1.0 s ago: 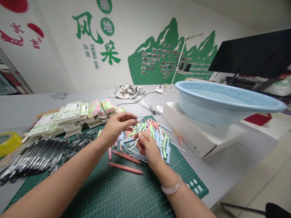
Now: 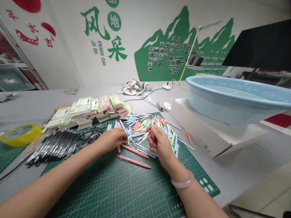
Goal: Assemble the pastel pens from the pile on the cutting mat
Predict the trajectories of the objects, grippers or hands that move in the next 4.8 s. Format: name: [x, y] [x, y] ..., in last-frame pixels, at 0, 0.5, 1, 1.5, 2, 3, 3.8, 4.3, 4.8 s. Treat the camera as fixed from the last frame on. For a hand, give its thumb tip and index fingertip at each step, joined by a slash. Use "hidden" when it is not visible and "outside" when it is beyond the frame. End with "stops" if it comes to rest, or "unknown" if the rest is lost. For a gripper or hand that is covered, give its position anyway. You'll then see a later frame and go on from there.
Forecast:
pink pen barrel with refill: [152, 137] [153, 136] [157, 134] [155, 134] [151, 139] [146, 137] [146, 139] [145, 143] [145, 143]
pink pen tip section: hidden hidden [146, 130] [144, 118] [142, 109] [141, 121] [142, 122] stops
left hand: [126, 141]/[127, 143] [129, 139]/[130, 139] [145, 130]/[143, 130] [147, 122]/[144, 123] [143, 107]/[142, 107] [144, 124]/[143, 121] [144, 126]/[145, 125] [145, 127]/[146, 119] [144, 126]/[144, 119]
right hand: [153, 128]/[148, 132] [154, 127]/[149, 131] [157, 125]/[152, 129] [156, 126]/[151, 130] [151, 128]/[146, 133] [143, 135]/[147, 136] stops

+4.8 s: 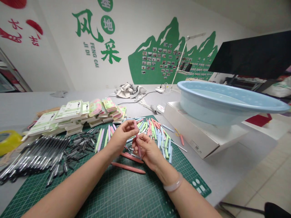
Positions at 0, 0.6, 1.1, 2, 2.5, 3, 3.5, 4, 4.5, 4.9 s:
pink pen barrel with refill: [139, 148] [139, 148] [138, 148] [138, 146] [140, 150] [134, 136] [135, 137] [130, 141] hidden hidden
pink pen tip section: [136, 128] [135, 127] [136, 128] [134, 129] [134, 129] [126, 128] [127, 129] [125, 125] hidden hidden
left hand: [138, 130]/[137, 123] [138, 129]/[138, 122] [138, 130]/[140, 122] [137, 129]/[140, 129] [136, 128]/[139, 130] [127, 124]/[128, 124] [126, 124]/[129, 124] [128, 123]/[131, 126] [106, 134]/[103, 136] [106, 134]/[107, 134]
right hand: [137, 139]/[138, 140] [138, 139]/[138, 140] [137, 139]/[137, 140] [137, 138]/[134, 140] [138, 137]/[134, 139] [137, 139]/[132, 134] [138, 142]/[132, 134] [132, 147]/[128, 135] [140, 137]/[139, 133] [133, 152]/[131, 151]

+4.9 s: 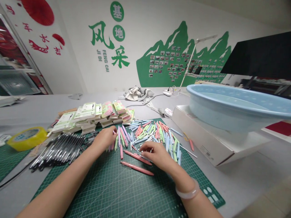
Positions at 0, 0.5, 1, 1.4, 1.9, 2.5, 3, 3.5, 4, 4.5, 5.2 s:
coral pen: [138, 158] [136, 155] [120, 132] [112, 135] stops
coral pen: [137, 168] [137, 168] [137, 168] [133, 168] [137, 149] [143, 146] [114, 132] [114, 132] [116, 136] stops
pink pen tip section: [121, 152] [121, 152] [121, 152] [121, 152] [121, 152] [121, 152] [121, 152] [121, 152] [123, 153] [137, 156] [136, 164]
left hand: [117, 134]/[118, 134] [128, 152]/[130, 151] [119, 138]/[116, 141] [116, 140]/[113, 142] [134, 151]/[132, 157] [137, 159]/[134, 163] [117, 137]/[112, 138] [119, 139]/[116, 140] [125, 153]/[121, 159] [138, 157]/[136, 159] [134, 166]/[132, 165]
right hand: [143, 153]/[141, 151] [144, 156]/[142, 155] [144, 146]/[144, 141] [139, 167]/[139, 165] [143, 149]/[143, 144] [145, 146]/[147, 146] [151, 137]/[150, 135] [162, 133]/[161, 132] [159, 135]/[158, 133] [140, 155]/[139, 151] [137, 165]/[140, 162]

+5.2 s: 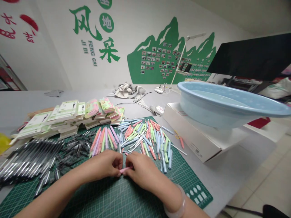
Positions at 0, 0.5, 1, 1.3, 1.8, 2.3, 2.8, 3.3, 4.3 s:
pink pen barrel: hidden hidden hidden hidden [147, 138] [149, 139] [154, 136] [158, 135] [158, 135]
left hand: [121, 173]/[119, 172] [119, 171]/[119, 168] [118, 168]/[115, 166] [116, 161]/[113, 161] [126, 155]/[127, 157] [131, 142]/[130, 138] [129, 141]/[130, 142] [128, 144]/[129, 145] [124, 147]/[126, 147]
right hand: [125, 172]/[128, 167] [143, 145]/[141, 145] [151, 131]/[149, 129] [150, 133]/[147, 133] [148, 138]/[147, 139] [142, 142]/[141, 138] [146, 136]/[146, 136] [150, 133]/[151, 135] [153, 132]/[152, 133]

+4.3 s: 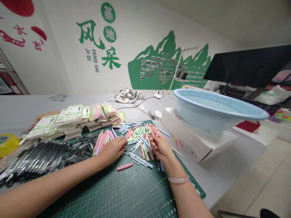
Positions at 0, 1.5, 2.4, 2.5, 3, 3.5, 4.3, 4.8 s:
pink pen barrel: [156, 136] [154, 137] [151, 137] [151, 137] [151, 137] [151, 137] [160, 134] [165, 133]
left hand: [125, 147]/[127, 147] [130, 147]/[132, 147] [122, 131]/[125, 133] [122, 131]/[125, 132] [124, 133]/[126, 133] [124, 129]/[126, 131] [138, 139]/[145, 134] [130, 139]/[135, 139]
right hand: [152, 133]/[151, 134] [146, 135]/[147, 136] [144, 135]/[145, 138] [144, 135]/[144, 138] [143, 135]/[144, 138] [144, 135]/[145, 138] [153, 130]/[154, 133] [158, 129]/[159, 131]

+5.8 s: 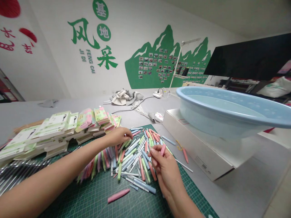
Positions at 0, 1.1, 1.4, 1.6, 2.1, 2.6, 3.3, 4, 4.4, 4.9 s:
pink pen barrel: [162, 151] [157, 154] [155, 156] [153, 157] [150, 159] [149, 159] [146, 160] [146, 163] [144, 168] [141, 172]
small pink pen clicker: hidden [139, 147] [139, 151] [138, 154] [135, 159] [136, 158] [133, 161] [131, 162] [128, 167] [125, 171]
left hand: [130, 139]/[133, 140] [138, 149]/[140, 148] [137, 151]/[139, 150] [138, 155]/[140, 154] [136, 161]/[137, 158] [135, 160]/[135, 156] [131, 148]/[129, 149] [151, 156]/[159, 148] [160, 162]/[170, 153] [148, 164]/[158, 153]
right hand: [152, 148]/[153, 149] [145, 153]/[145, 151] [143, 155]/[142, 153] [141, 157]/[142, 154] [140, 156]/[141, 157] [139, 157]/[139, 159] [134, 161]/[132, 160] [132, 161]/[131, 162] [130, 168]/[128, 166] [126, 174]/[125, 172]

